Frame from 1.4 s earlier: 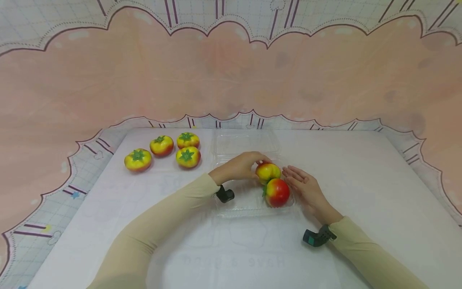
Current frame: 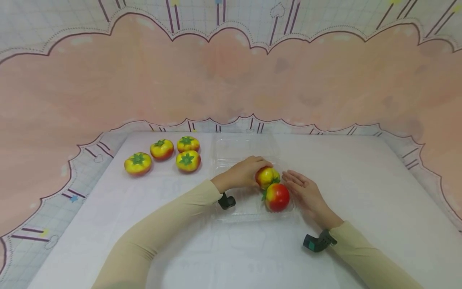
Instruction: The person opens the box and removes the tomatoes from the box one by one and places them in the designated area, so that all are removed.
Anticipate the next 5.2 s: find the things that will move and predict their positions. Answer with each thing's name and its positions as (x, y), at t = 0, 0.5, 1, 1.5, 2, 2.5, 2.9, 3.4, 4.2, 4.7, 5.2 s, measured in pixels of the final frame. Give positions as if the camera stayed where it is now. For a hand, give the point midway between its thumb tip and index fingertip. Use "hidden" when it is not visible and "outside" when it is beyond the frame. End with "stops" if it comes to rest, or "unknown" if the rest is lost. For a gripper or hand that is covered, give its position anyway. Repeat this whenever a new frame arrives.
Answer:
red and yellow tomato: (268, 177) (268, 178) (270, 178) (269, 178) (267, 178) (265, 179) (265, 179) (264, 177) (258, 174) (246, 166) (233, 163)
left hand: (263, 178) (263, 179) (265, 179) (264, 178) (261, 178) (258, 179) (258, 179) (258, 177) (251, 173) (238, 166) (225, 162)

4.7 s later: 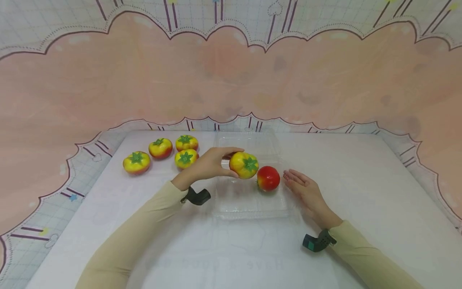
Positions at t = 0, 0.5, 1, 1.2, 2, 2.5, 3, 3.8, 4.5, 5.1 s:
red and yellow tomato: (244, 165) (231, 161) (216, 160) (209, 160) (178, 156) (164, 156) (160, 158) (160, 162) (161, 165) (162, 166)
left hand: (237, 164) (223, 160) (208, 160) (201, 160) (170, 156) (157, 156) (152, 158) (152, 163) (154, 165) (155, 166)

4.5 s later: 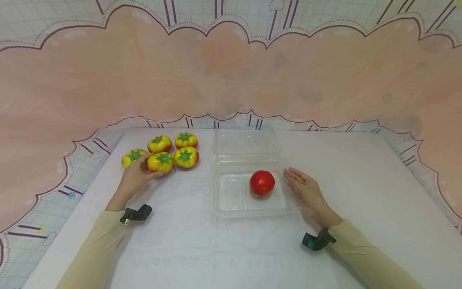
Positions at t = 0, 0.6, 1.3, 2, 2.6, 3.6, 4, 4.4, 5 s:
left hand: (153, 163) (154, 164) (152, 165) (151, 163) (152, 162) (149, 159) (159, 156) (179, 156) (215, 158)

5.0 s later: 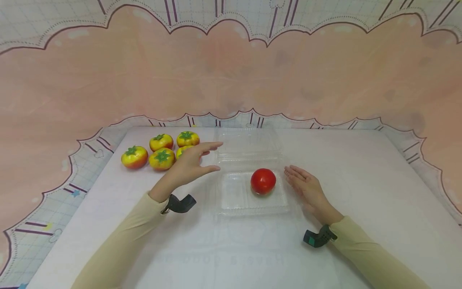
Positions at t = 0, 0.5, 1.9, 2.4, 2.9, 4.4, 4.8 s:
red and yellow tomato: (263, 181) (263, 181) (263, 181) (264, 183) (259, 183) stops
left hand: (216, 157) (241, 160) (264, 172) (263, 175) (257, 177) (248, 179) (250, 180)

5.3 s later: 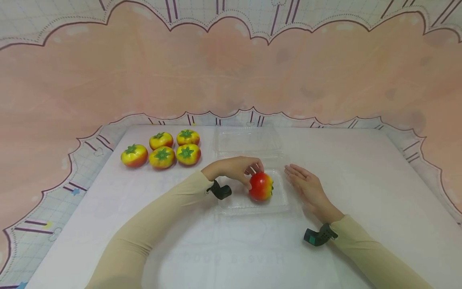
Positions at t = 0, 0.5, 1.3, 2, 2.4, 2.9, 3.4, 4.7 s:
red and yellow tomato: (261, 187) (261, 189) (255, 192) (250, 192) (252, 189) (253, 189) (256, 182) (221, 154)
left hand: (253, 180) (256, 182) (251, 185) (244, 187) (244, 185) (246, 185) (248, 179) (211, 154)

